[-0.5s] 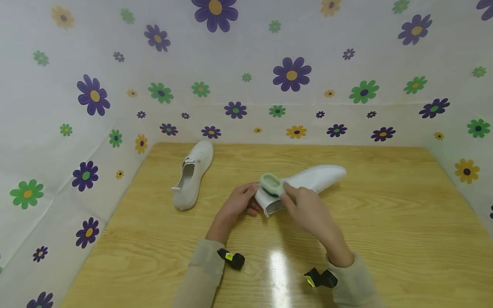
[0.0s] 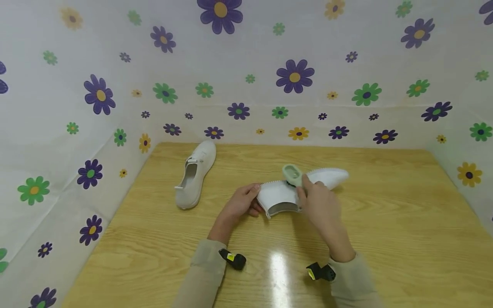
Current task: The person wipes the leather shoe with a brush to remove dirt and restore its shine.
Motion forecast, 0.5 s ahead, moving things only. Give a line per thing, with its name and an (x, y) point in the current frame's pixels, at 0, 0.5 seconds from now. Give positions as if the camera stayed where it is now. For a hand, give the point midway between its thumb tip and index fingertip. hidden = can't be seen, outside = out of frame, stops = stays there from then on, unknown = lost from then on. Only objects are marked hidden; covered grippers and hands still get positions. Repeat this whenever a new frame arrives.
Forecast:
pale green shoe brush: (297, 181) (325, 174)
right hand: (286, 180) (309, 173)

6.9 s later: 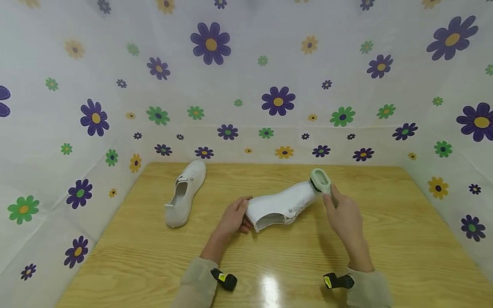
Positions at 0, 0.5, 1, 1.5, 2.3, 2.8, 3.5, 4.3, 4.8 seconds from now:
white leather shoe: (287, 203) (284, 199) (281, 201) (278, 210) (278, 205) (278, 206) (276, 204) stops
pale green shoe brush: (325, 187) (321, 185) (320, 192) (310, 195) (343, 199) (339, 203) (340, 205) (338, 209) (338, 209)
left hand: (242, 196) (247, 205) (249, 210) (247, 216) (240, 208) (240, 210) (237, 206) (235, 199) (236, 204)
right hand: (315, 187) (309, 185) (310, 188) (304, 193) (328, 199) (331, 211) (328, 210) (312, 201) (299, 199)

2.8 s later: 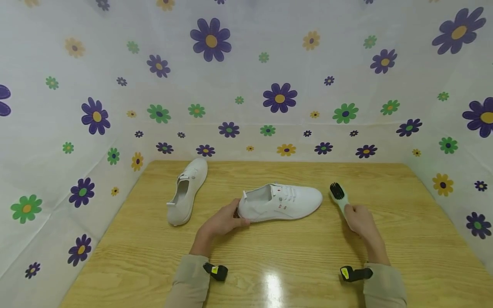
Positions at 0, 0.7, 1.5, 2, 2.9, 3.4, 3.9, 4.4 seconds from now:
white leather shoe: (280, 204) (278, 201) (278, 200) (277, 198) (242, 212) (227, 210) (214, 193) (210, 188)
left hand: (241, 207) (238, 203) (237, 197) (238, 202) (206, 229) (200, 238) (199, 225) (198, 217)
right hand: (333, 208) (330, 208) (315, 199) (301, 196) (263, 198) (233, 202) (207, 206) (205, 205)

